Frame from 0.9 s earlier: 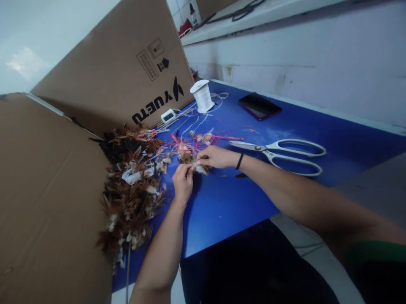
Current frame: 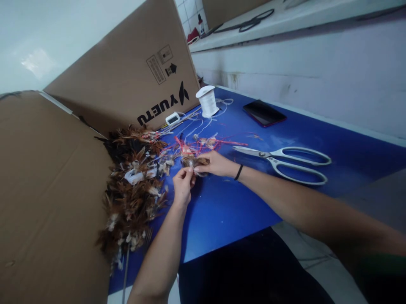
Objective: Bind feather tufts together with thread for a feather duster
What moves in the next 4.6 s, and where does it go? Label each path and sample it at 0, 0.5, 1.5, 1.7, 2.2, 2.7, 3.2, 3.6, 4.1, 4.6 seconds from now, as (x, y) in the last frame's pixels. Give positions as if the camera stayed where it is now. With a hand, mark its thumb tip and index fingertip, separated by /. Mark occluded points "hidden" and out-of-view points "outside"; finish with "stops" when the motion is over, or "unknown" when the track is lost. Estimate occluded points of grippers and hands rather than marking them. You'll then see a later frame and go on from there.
left hand: (193, 168)/(194, 172) (193, 169)/(196, 174) (188, 167)/(191, 169) (190, 167)/(192, 170) (194, 169)/(197, 174) (195, 171)/(196, 176) (203, 174)/(202, 177) (197, 171)/(198, 173) stops
right hand: (196, 170)/(198, 169) (196, 169)/(197, 170) (205, 172)/(203, 175) (204, 169)/(199, 169) (196, 167)/(196, 169) (194, 172)/(199, 172) (195, 166)/(194, 163) stops

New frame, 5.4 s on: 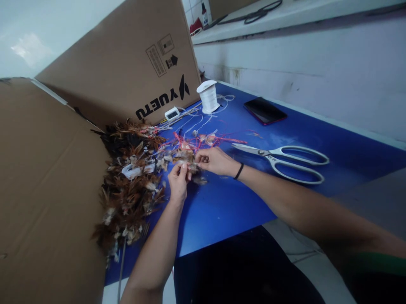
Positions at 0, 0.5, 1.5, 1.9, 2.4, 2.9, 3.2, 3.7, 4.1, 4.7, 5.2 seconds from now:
small bunch of brown feathers: (186, 159) (183, 158) (182, 160) (181, 161) (163, 161) (167, 160) (175, 160) (181, 157) (188, 157) (195, 158) (196, 157)
loose grey-white downy feather: hidden hidden (206, 164) (203, 165) (214, 185) (223, 191) stops
left hand: (187, 164)/(189, 165) (185, 163)/(187, 164) (182, 163)/(186, 166) (183, 163)/(188, 168) (171, 163)/(176, 166) (173, 163)/(178, 167) (177, 164)/(182, 168) (181, 158)/(187, 161) (188, 158)/(193, 164) (193, 161)/(196, 165) (194, 161)/(196, 168)
right hand: (202, 164)/(197, 165) (199, 182)/(199, 179) (204, 161)/(201, 157) (197, 160)/(201, 158) (200, 175)/(200, 178) (202, 165)/(199, 164) (201, 164)/(200, 167) (200, 157)/(199, 155) (198, 156)/(201, 159) (202, 156)/(203, 159) (200, 152)/(203, 155)

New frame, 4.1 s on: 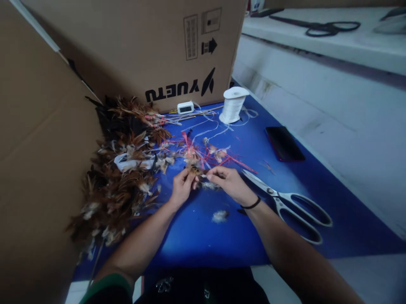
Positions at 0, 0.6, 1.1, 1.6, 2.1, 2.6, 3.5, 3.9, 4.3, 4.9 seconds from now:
small bunch of brown feathers: (195, 171) (202, 175) (205, 174) (193, 168) (188, 164) (189, 165) (198, 170) (199, 171) stops
left hand: (195, 173)/(198, 179) (200, 177)/(201, 182) (201, 177)/(200, 185) (195, 171)/(194, 174) (193, 170)/(191, 173) (194, 170)/(193, 173) (201, 175)/(200, 182) stops
right hand: (208, 176)/(209, 178) (212, 176)/(211, 179) (211, 172)/(213, 176) (218, 169)/(216, 168) (211, 182)/(210, 185) (212, 177)/(211, 178) (209, 177)/(207, 181) (209, 177)/(208, 181) (210, 175)/(209, 178) (210, 176)/(207, 172)

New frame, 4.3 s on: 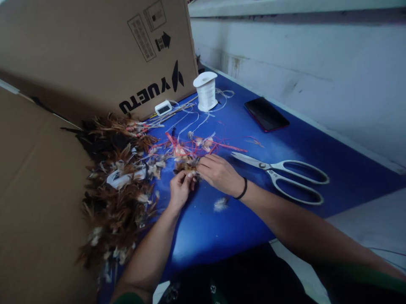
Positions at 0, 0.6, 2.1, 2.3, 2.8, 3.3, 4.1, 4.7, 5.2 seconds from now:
small bunch of brown feathers: (188, 169) (190, 169) (166, 166) (165, 165) (168, 167) (181, 168) (190, 166) (184, 166) (185, 166)
left hand: (192, 174)/(194, 179) (191, 172)/(193, 177) (171, 171)/(172, 176) (171, 171)/(172, 175) (174, 170)/(175, 173) (182, 172)/(184, 176) (189, 172)/(192, 174) (184, 171)/(186, 173) (187, 172)/(189, 175)
right hand: (198, 169)/(199, 173) (198, 170)/(194, 168) (197, 180)/(195, 174) (198, 175)/(200, 177) (194, 174)/(193, 174) (198, 168)/(198, 171) (201, 161)/(199, 164) (203, 155)/(205, 158) (199, 167)/(201, 169)

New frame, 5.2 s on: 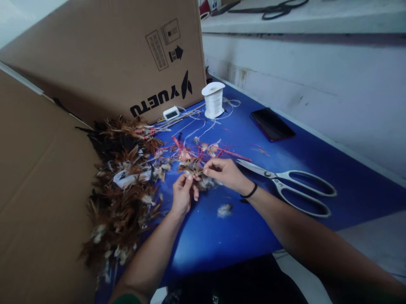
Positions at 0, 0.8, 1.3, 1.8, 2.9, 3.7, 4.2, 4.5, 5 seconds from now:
small bunch of brown feathers: (192, 170) (194, 171) (194, 171) (194, 170) (200, 172) (190, 172) (173, 169) stops
left hand: (193, 176)/(194, 179) (196, 176)/(197, 180) (196, 176)/(197, 180) (195, 176)/(196, 180) (196, 177)/(199, 182) (189, 175)/(193, 179) (182, 173)/(181, 177) (185, 174)/(184, 179) (181, 174)/(180, 178)
right hand: (205, 172)/(207, 174) (203, 172)/(205, 175) (204, 174)/(205, 176) (204, 172)/(205, 175) (201, 176)/(205, 180) (210, 163)/(208, 163) (216, 187)/(210, 190) (222, 206)/(220, 205) (215, 172)/(207, 173)

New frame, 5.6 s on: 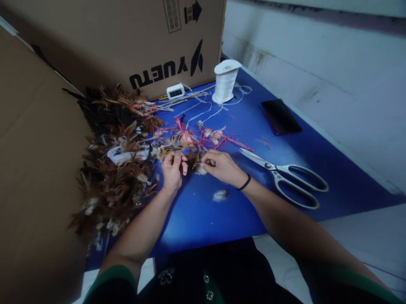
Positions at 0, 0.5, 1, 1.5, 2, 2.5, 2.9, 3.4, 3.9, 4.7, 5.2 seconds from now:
small bunch of brown feathers: (173, 148) (192, 154) (192, 155) (202, 158) (202, 159) (202, 159) (198, 161) (180, 153) (178, 150) (193, 156) (200, 157)
left hand: (181, 154)/(180, 159) (194, 160)/(195, 163) (196, 161)/(196, 165) (201, 165)/(200, 170) (201, 165)/(200, 170) (200, 164)/(201, 171) (196, 162)/(196, 168) (183, 160)/(182, 162) (183, 155)/(182, 159) (192, 160)/(193, 165) (199, 162)/(199, 167)
right hand: (205, 164)/(204, 167) (203, 159)/(205, 159) (210, 152)/(213, 151) (204, 160)/(206, 156) (203, 162)/(205, 157) (202, 164)/(204, 160) (223, 140)/(222, 141) (220, 157)/(216, 158) (219, 154)/(212, 153) (215, 150)/(212, 153) (216, 146)/(213, 149)

